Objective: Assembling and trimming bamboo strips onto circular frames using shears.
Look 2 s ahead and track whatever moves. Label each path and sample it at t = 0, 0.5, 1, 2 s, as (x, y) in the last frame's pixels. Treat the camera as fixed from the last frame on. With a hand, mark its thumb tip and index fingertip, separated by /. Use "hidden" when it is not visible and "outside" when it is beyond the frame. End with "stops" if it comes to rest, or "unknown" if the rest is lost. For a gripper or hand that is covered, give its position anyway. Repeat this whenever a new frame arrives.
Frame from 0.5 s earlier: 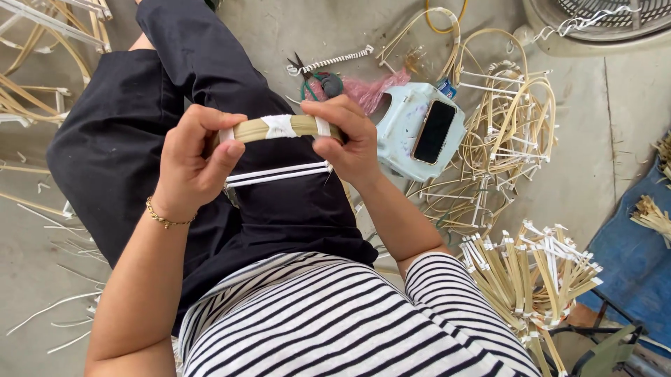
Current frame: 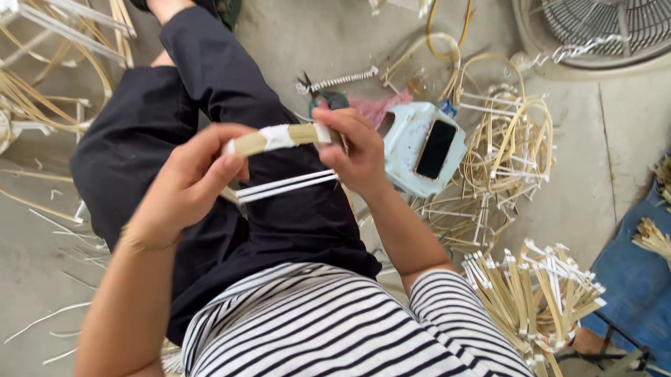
U-shaped bamboo frame with white crossbars: (281, 157) (267, 144) (256, 166) (229, 210)
left hand: (233, 154)/(241, 138) (267, 234)/(273, 218) (196, 147)/(191, 133) (219, 157)/(224, 138)
right hand: (319, 151)/(318, 112) (355, 100)/(316, 105) (359, 175)/(327, 190) (330, 150)/(316, 172)

